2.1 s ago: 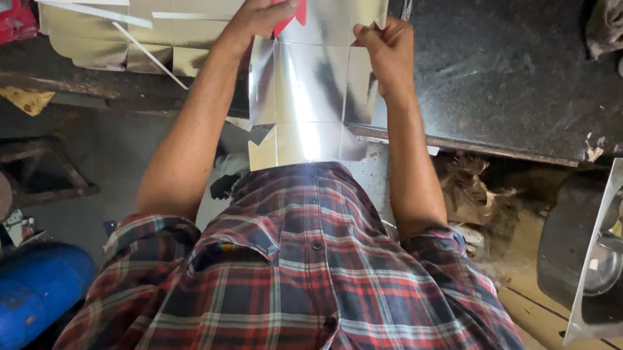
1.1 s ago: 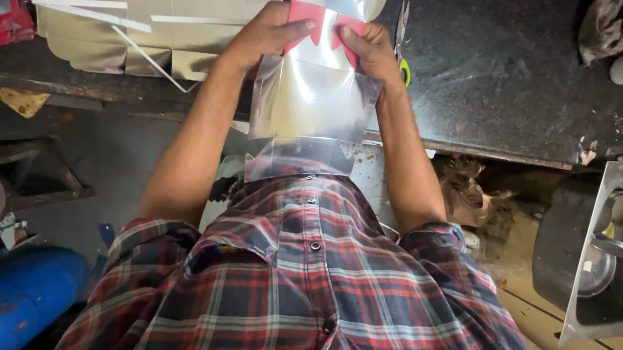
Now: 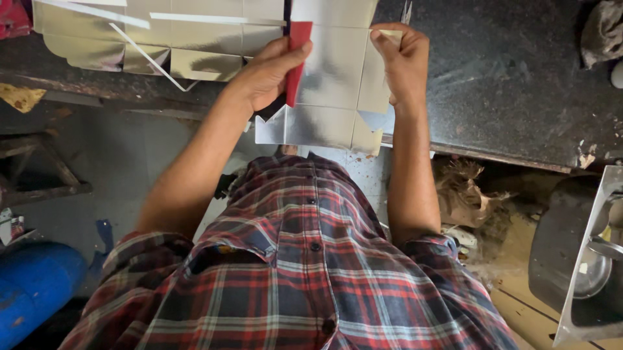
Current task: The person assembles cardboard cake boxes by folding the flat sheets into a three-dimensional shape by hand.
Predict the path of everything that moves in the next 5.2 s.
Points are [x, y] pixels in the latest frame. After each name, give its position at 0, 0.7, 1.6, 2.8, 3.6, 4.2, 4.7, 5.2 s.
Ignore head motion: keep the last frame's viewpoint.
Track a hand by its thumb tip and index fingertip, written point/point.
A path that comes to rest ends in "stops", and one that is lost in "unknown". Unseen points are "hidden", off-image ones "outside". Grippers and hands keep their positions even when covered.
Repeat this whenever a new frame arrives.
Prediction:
red and silver cardboard cake box blank: [329, 63] [328, 68] [311, 63] [319, 55] [323, 53] [317, 53] [320, 57] [333, 72]
left hand: [307, 46]/[312, 46] [313, 42]/[312, 39] [308, 30]/[309, 19] [300, 59]/[308, 64] [309, 60]/[313, 53] [305, 54]/[293, 30] [284, 61]/[289, 63] [297, 99]/[305, 89]
right hand: [375, 33]/[371, 33] [388, 54]/[349, 48] [337, 68]/[339, 79] [348, 79]/[349, 72] [336, 65]/[343, 78] [330, 82]/[324, 84] [372, 45]/[372, 22] [380, 41]/[379, 38]

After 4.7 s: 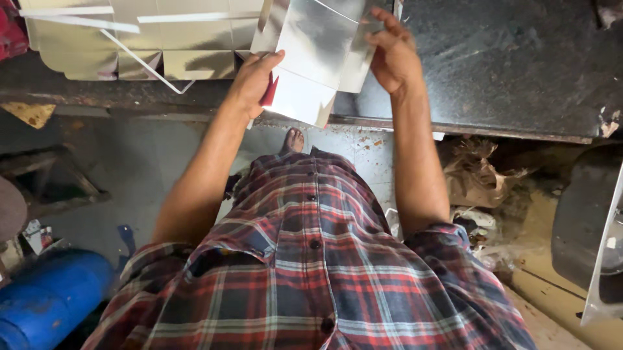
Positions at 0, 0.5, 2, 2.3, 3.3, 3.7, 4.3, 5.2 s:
red and silver cardboard cake box blank: [316, 51] [330, 65] hidden [319, 66] [326, 79] [329, 79] [328, 62] [303, 40]
left hand: [280, 55]/[285, 58] [294, 95]/[302, 84] unknown
right hand: [369, 35]/[368, 11] [377, 31]/[376, 27] unknown

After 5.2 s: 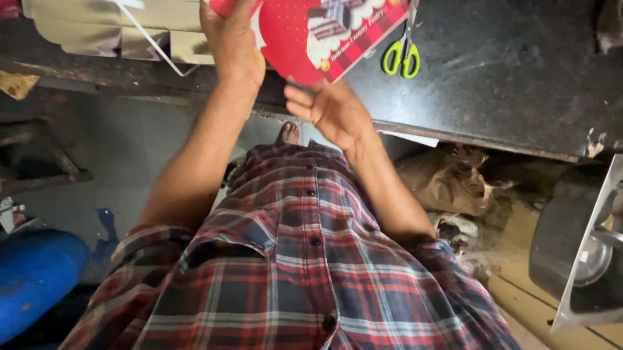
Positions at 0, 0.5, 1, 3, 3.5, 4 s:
red and silver cardboard cake box blank: [307, 29] [293, 28] [270, 23] outside [138, 5] outside
left hand: outside outside [232, 4]/outside outside outside outside
right hand: [322, 79]/[311, 64] [345, 62]/[324, 31] [323, 38]/[325, 24] [174, 14]/outside [209, 25]/outside [278, 84]/[276, 61]

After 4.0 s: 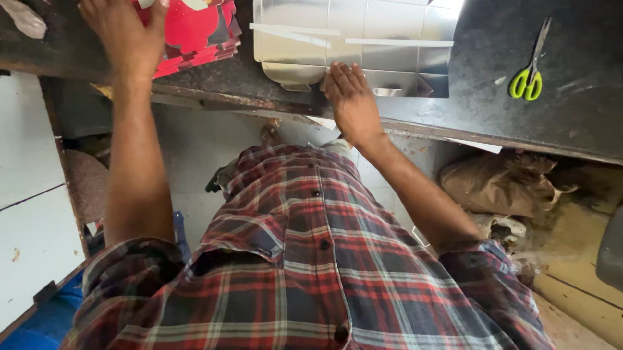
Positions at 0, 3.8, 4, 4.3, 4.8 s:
red and silver cardboard cake box blank: [192, 24] [56, 0] stops
red and silver cardboard cake box blank: hidden [394, 65] [403, 52] [429, 37] [393, 52]
left hand: [163, 3]/outside [448, 20]/outside [444, 32]/outside [422, 25]/[403, 0] [414, 13]/outside
right hand: [330, 93]/[329, 70] [414, 78]/outside [429, 63]/[467, 18] [454, 39]/[463, 37] [400, 56]/outside

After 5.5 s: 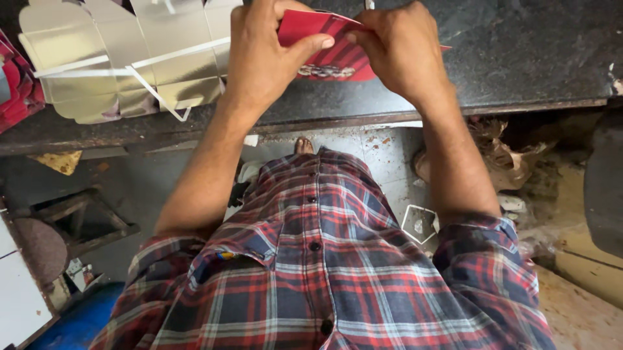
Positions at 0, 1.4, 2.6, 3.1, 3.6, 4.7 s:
red and silver cardboard cake box blank: [333, 41] [306, 39] [322, 55] [301, 49] [328, 56] [330, 57]
left hand: [328, 35]/[301, 11] [288, 5]/outside [304, 23]/outside [272, 0]/outside [290, 51]/[268, 60] outside/[303, 4]
right hand: [350, 38]/[358, 33] [308, 97]/[323, 5] [355, 25]/[354, 2] [387, 81]/outside unknown

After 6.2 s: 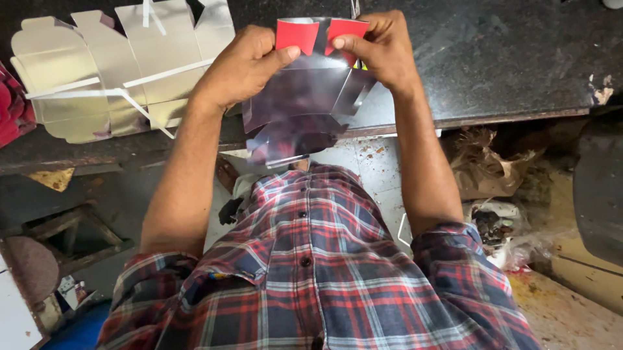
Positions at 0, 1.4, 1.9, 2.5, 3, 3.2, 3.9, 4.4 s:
red and silver cardboard cake box blank: [310, 80] [296, 65] [288, 70] [285, 60] [280, 55] [278, 51] [279, 50] [294, 67]
left hand: [297, 51]/[282, 66] [273, 18]/[275, 11] [280, 17]/[259, 37] [267, 22]/[267, 5] [249, 35]/[255, 46] [206, 10]/[256, 24] [253, 44]/[263, 52] [276, 58]/[285, 58]
right hand: [334, 44]/[336, 46] [366, 22]/[336, 24] [328, 42]/[318, 36] [316, 49]/[308, 52] [321, 55]/[313, 40] [318, 50]/[317, 46] [340, 33]/[320, 43] [308, 52]/[301, 53]

